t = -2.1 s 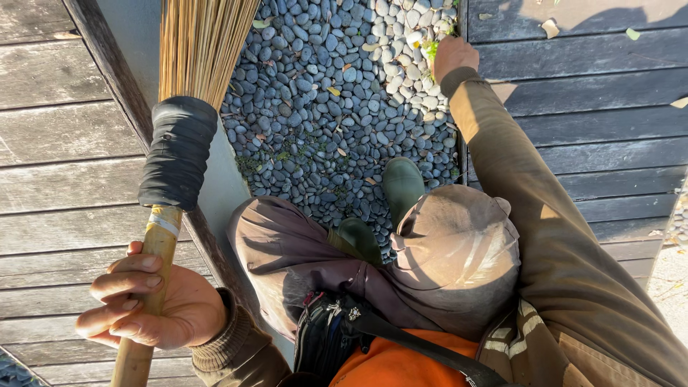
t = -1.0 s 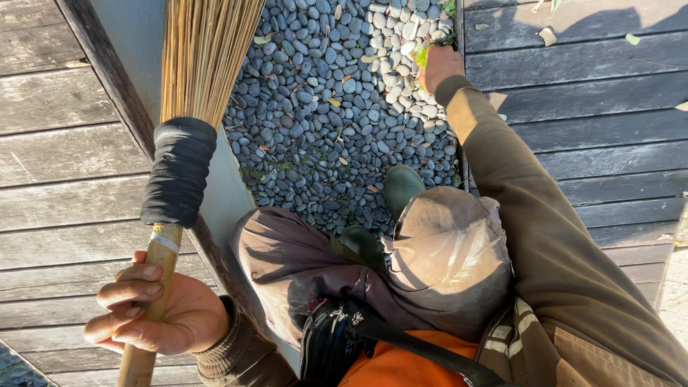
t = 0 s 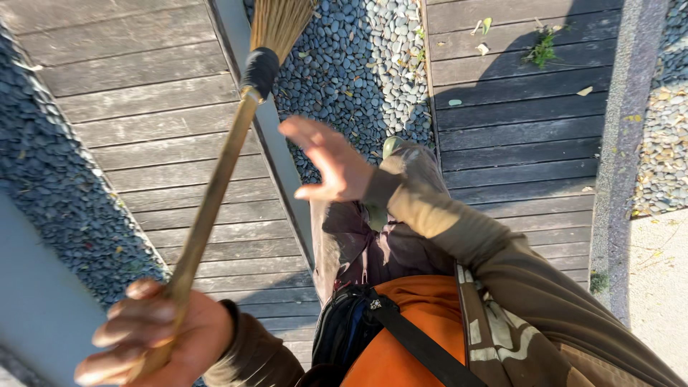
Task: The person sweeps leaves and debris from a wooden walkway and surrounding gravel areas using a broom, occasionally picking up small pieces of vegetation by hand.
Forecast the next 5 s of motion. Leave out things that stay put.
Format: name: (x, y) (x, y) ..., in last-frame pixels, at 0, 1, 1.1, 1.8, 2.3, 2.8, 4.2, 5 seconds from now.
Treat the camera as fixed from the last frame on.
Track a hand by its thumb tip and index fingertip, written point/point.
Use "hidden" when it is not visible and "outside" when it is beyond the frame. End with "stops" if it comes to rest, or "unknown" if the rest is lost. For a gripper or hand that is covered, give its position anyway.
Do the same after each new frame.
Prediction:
straw broom with bamboo handle: (231, 151) (294, 166) (422, 209) (302, 188) (143, 106) outside outside outside
left hand: outside/(137, 351) outside outside unknown
right hand: (302, 194)/(291, 130) (379, 235)/(400, 215) (343, 219)/(379, 213) (316, 196)/(323, 172) (210, 81)/(243, 71) outside (495, 164)/(518, 152) (345, 294)/(372, 280)

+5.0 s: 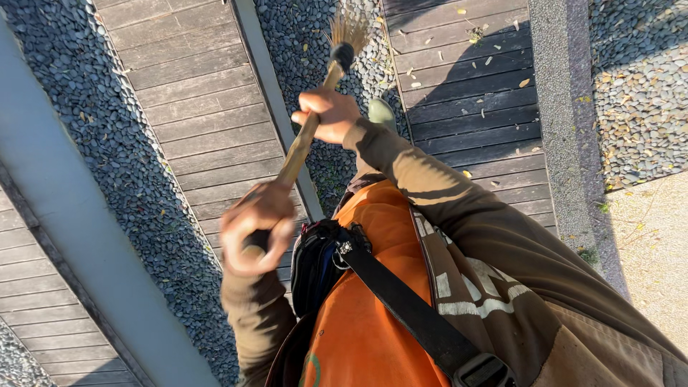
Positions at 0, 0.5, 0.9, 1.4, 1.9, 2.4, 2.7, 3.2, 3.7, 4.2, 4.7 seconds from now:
straw broom with bamboo handle: (312, 124) (341, 188) (448, 218) (520, 209) (529, 192) (550, 167) (594, 153) (560, 98) (589, 141) (612, 204) outside
left hand: (288, 222)/(278, 229) (313, 305)/(309, 309) (365, 346)/(361, 346) (428, 239)/(418, 252) (505, 259)/(484, 270) (541, 245)/(523, 243) (610, 265)/(582, 264) (545, 168)/(534, 167) (660, 262)/(641, 256) outside/(686, 312) outside
right hand: (297, 119)/(313, 115) (320, 184)/(337, 181) (404, 214)/(420, 207) (470, 202)/(471, 195) (481, 178)/(488, 172) (495, 157)/(510, 155) (520, 130)/(532, 132) (513, 109)/(523, 90) (525, 118)/(531, 115) (526, 163)/(539, 172) (608, 202)/(617, 219)

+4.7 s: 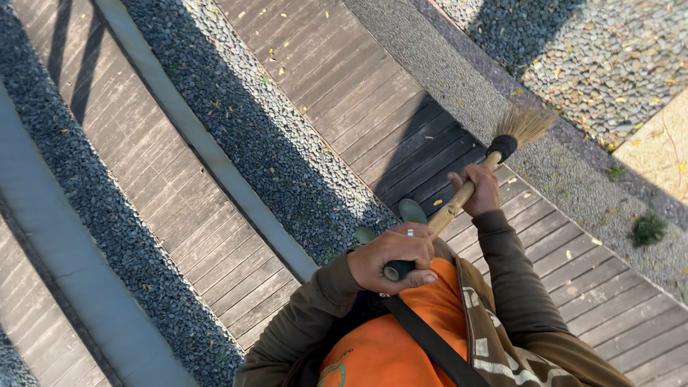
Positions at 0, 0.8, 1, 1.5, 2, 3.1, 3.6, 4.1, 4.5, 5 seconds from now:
straw broom with bamboo handle: (467, 191) (474, 234) (517, 216) (558, 265) (490, 219) (213, 209) (186, 178) (160, 121) (116, 111) (62, 106)
left hand: (438, 281)/(420, 272) (453, 276)/(429, 270) (486, 306)/(472, 291) (550, 289)/(543, 278) (515, 371)/(479, 330) (134, 276)/(144, 287) (109, 233)/(124, 238) (95, 124)/(100, 132) (82, 95)/(81, 105) outside
right hand: (445, 176)/(462, 185) (452, 215)/(464, 233) (492, 193)/(501, 209) (536, 241)/(540, 259) (443, 197)/(459, 207) (251, 223)/(260, 211) (240, 185)/(236, 182) (209, 144)/(207, 132) (156, 138)/(159, 126) (116, 133)/(123, 119)

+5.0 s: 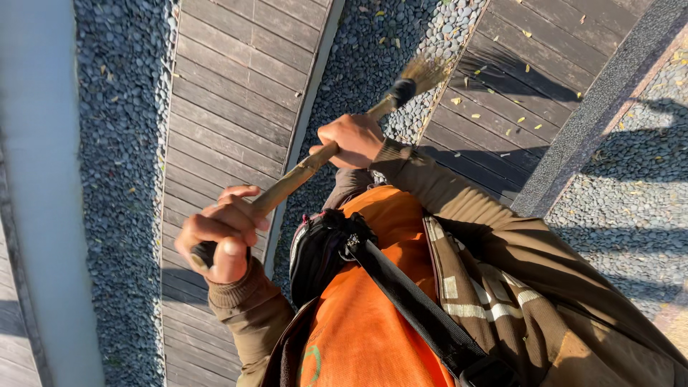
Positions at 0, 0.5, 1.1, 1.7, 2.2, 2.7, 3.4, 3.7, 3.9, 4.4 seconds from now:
straw broom with bamboo handle: (328, 151) (347, 84) (438, 3) (544, 63) (582, 86) (602, 113) (595, 194) (574, 210) (597, 238) (580, 225)
left hand: (236, 236)/(234, 238) (197, 55)/(197, 70) outside outside outside (608, 88)/(614, 66) (648, 190)/(659, 164) (608, 238)/(615, 216) (586, 263)/(600, 248) (585, 238)/(589, 221)
right hand: (317, 151)/(339, 148) (343, 106)/(350, 99) (404, 25)/(425, 40) (490, 81)/(500, 96) (529, 89)/(528, 111) (551, 107)/(549, 126) (545, 171)/(534, 192) (533, 184)/(523, 199) (566, 208)/(553, 222) (553, 202)/(545, 213)

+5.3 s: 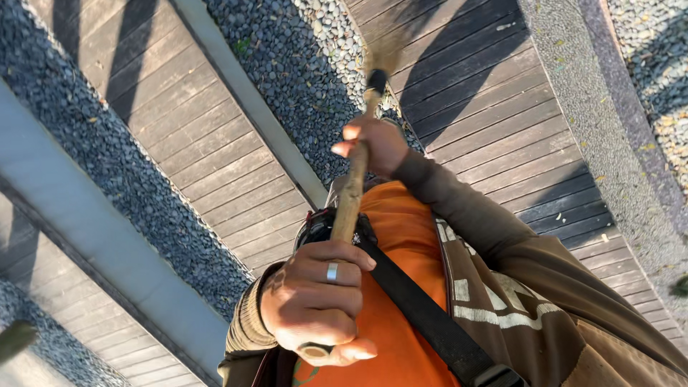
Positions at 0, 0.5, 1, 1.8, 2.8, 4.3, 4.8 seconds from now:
straw broom with bamboo handle: (359, 159) (268, 202) (210, 167) (110, 136) outside outside outside
left hand: (371, 347)/(324, 328) (160, 357)/(172, 355) (90, 269)/(106, 275) (14, 236)/(25, 244) outside outside outside
right hand: (340, 152)/(357, 147) (275, 208)/(292, 197) (237, 173)/(244, 165) (152, 136)/(167, 130) (115, 26)/(124, 17) outside outside

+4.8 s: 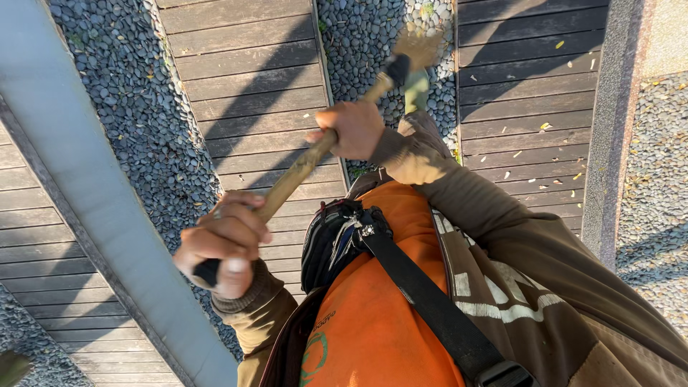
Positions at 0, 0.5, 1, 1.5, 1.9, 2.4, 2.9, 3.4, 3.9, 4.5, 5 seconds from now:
straw broom with bamboo handle: (328, 140) (393, 55) outside outside outside outside outside outside outside outside outside
left hand: (243, 251)/(239, 252) (251, 89)/(254, 107) outside/(368, 3) outside outside outside outside outside outside unknown
right hand: (315, 148)/(336, 140) (374, 95)/(385, 85) (387, 24)/(410, 20) outside outside outside outside outside outside outside outside

